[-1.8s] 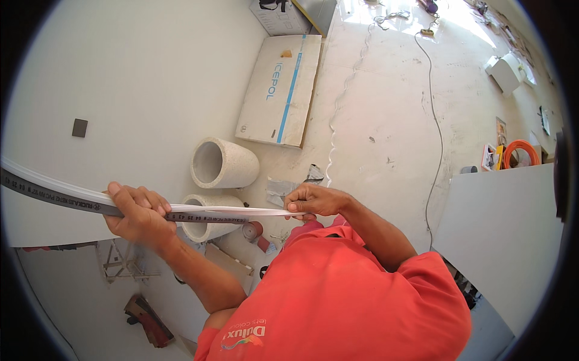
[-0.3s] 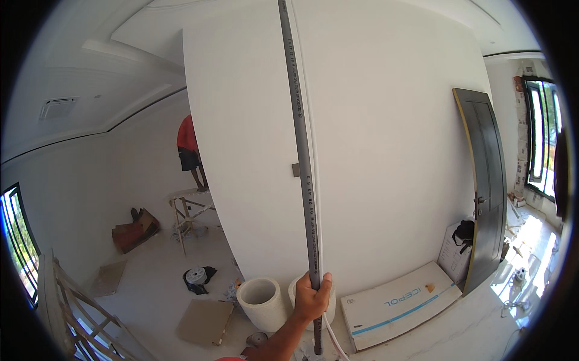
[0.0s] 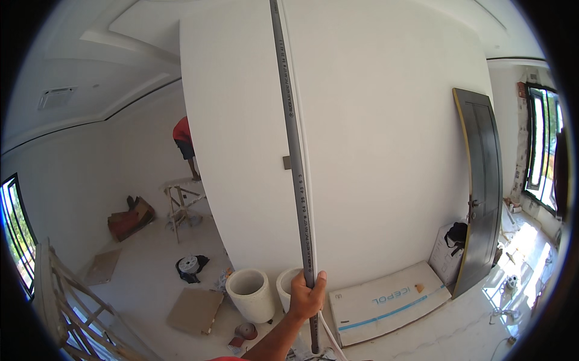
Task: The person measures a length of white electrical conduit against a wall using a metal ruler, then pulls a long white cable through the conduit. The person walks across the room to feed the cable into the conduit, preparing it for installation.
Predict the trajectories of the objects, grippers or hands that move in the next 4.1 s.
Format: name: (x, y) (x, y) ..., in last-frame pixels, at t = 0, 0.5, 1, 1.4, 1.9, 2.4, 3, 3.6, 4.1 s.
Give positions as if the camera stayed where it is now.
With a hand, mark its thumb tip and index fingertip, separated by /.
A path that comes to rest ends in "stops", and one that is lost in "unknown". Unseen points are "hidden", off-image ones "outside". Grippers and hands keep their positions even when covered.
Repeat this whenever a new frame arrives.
grey PVC conduit pipe: (295, 158) (300, 162) (306, 191) (289, 250) (285, 293) (267, 285) (256, 277) (285, 182) (290, 175)
long white flat cable: (312, 208) (315, 219) (324, 253) (317, 348) (299, 350) (301, 350) (298, 353) (300, 236) (303, 220)
left hand: (325, 273)/(320, 283) (337, 283)/(335, 292) (337, 293)/(333, 304) (313, 296)/(309, 310) (305, 305)/(296, 323) (291, 308)/(285, 323) (286, 310)/(282, 322) (303, 314)/(300, 320) (299, 315)/(297, 318)
right hand: outside outside outside outside outside outside outside outside (318, 328)/(319, 323)

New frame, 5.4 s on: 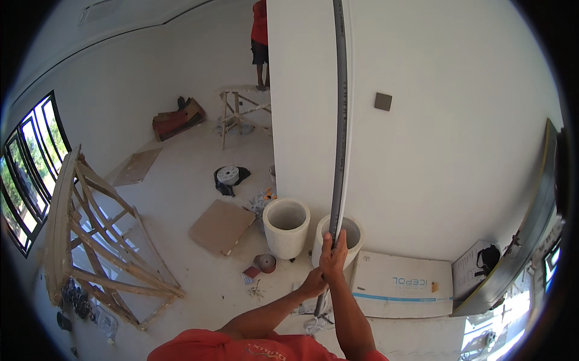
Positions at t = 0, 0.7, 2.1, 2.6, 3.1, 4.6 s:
grey PVC conduit pipe: (341, 144) (330, 116) (288, 117) (267, 125) (261, 112) (249, 124)
long white flat cable: (347, 171) (336, 128) (297, 119) (277, 67) (261, 54) (264, 74)
left hand: (333, 277)/(331, 272) (237, 301)/(230, 299) (255, 150)/(256, 144) (263, 70)/(268, 80) (266, 70)/(270, 80) (252, 135)/(253, 141)
right hand: (327, 232)/(332, 237) (308, 197)/(313, 199) (278, 211)/(290, 206) (269, 209)/(281, 201) (251, 21)/(262, 14) (257, 30)/(265, 18)

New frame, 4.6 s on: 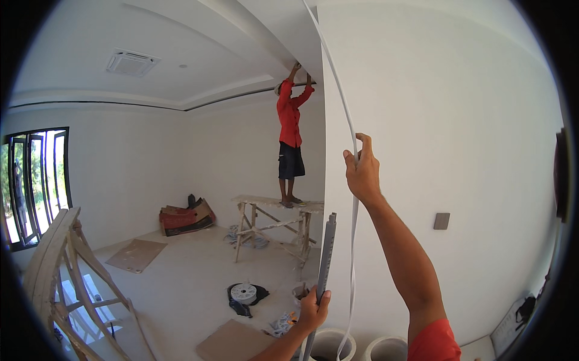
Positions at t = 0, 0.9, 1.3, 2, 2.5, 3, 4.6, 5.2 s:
grey PVC conduit pipe: (323, 275) (298, 342) (298, 359) (342, 345) (360, 330) (368, 318) stops
long white flat cable: (355, 217) (346, 240) (332, 284) (363, 351) (308, 355) outside outside outside
left hand: (330, 291)/(326, 295) (305, 355)/(303, 353) outside (351, 342)/(349, 344) (371, 312)/(368, 314) (380, 296)/(376, 298) outside unknown
right hand: (349, 154)/(358, 138) (334, 302)/(338, 302) (348, 349)/(352, 350) outside outside outside outside outside

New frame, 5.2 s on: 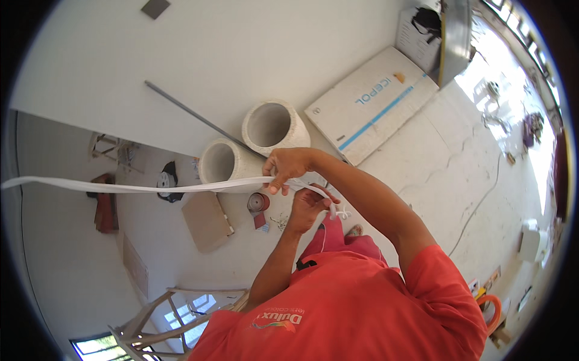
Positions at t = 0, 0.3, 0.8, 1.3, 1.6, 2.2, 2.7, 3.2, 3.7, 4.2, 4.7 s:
long white flat cable: (235, 183) (230, 173) (220, 137) (241, 133) (308, 173) (410, 139) (454, 147) (503, 156) (501, 123) (507, 117) (482, 97)
left hand: (331, 200)/(330, 195) (341, 176)/(338, 178) (350, 151)/(352, 162) (399, 156)/(395, 160) (431, 168)/(426, 156) (462, 137)/(461, 147) (470, 115)/(468, 127) (473, 111)/(464, 125) (457, 110)/(452, 129) (456, 94)/(458, 115) (454, 83)/(460, 99)
right hand: (272, 196)/(271, 187) (294, 186)/(289, 160) (388, 178)/(389, 163) (427, 164)/(425, 168) (440, 155)/(440, 166) (463, 156)/(460, 145) (469, 160)/(467, 158) (530, 163)/(527, 164) (516, 141)/(516, 144) (521, 115)/(519, 120) (513, 116)/(513, 119)

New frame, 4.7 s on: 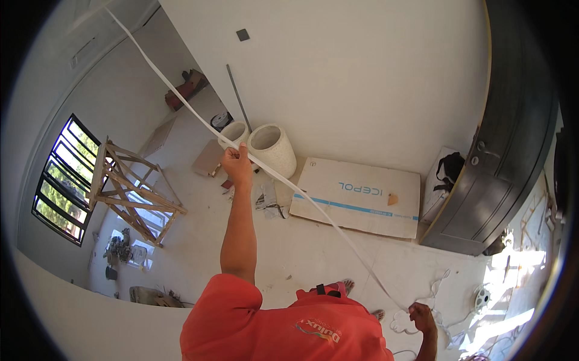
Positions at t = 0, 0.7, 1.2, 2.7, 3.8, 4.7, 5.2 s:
long white flat cable: (312, 203) (316, 228) (329, 237) (349, 233) (444, 298) (465, 286) (451, 308)
left hand: (244, 143)/(242, 154) (240, 149)/(248, 156) (237, 144)/(243, 148) (240, 146)/(252, 141) (447, 302)/(453, 294) (462, 276)/(455, 274) (459, 274)/(452, 274)
right hand: (412, 310)/(410, 314) (416, 325)/(412, 326) (421, 326)/(418, 326) (429, 305)/(426, 305) (442, 300)/(443, 316) (426, 307)/(413, 299) (447, 346)/(449, 341)

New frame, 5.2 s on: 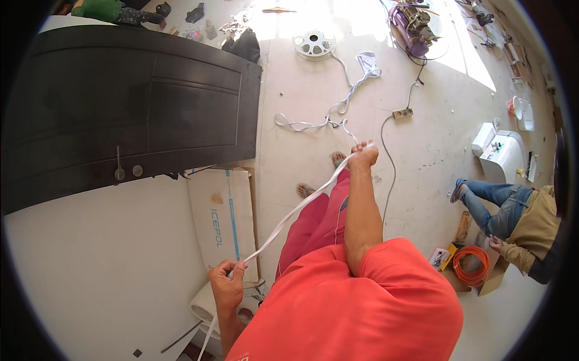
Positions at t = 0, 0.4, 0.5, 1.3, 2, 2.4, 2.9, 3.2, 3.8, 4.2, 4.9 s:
long white flat cable: (299, 207) (265, 222) (271, 221) (278, 201) (291, 208) (277, 236) (292, 196) (265, 236) (290, 198) (291, 180) (317, 162)
left hand: (240, 261)/(241, 271) (197, 257)/(200, 266) (207, 255)/(209, 263) (200, 243)/(200, 254) (218, 246)/(219, 256) (215, 247)/(213, 256) (209, 245)/(210, 255) (193, 248)/(192, 259) (206, 244)/(206, 254) (228, 244)/(226, 251) (269, 217)/(269, 228)
right hand: (371, 137)/(363, 136) (330, 176)/(325, 178) (347, 167)/(341, 167) (352, 148)/(351, 146) (381, 131)/(374, 131) (315, 177)/(320, 174) (391, 111)/(387, 112) (303, 172)/(307, 173) (382, 121)/(386, 126) (391, 106)/(379, 110) (379, 91)/(370, 98)

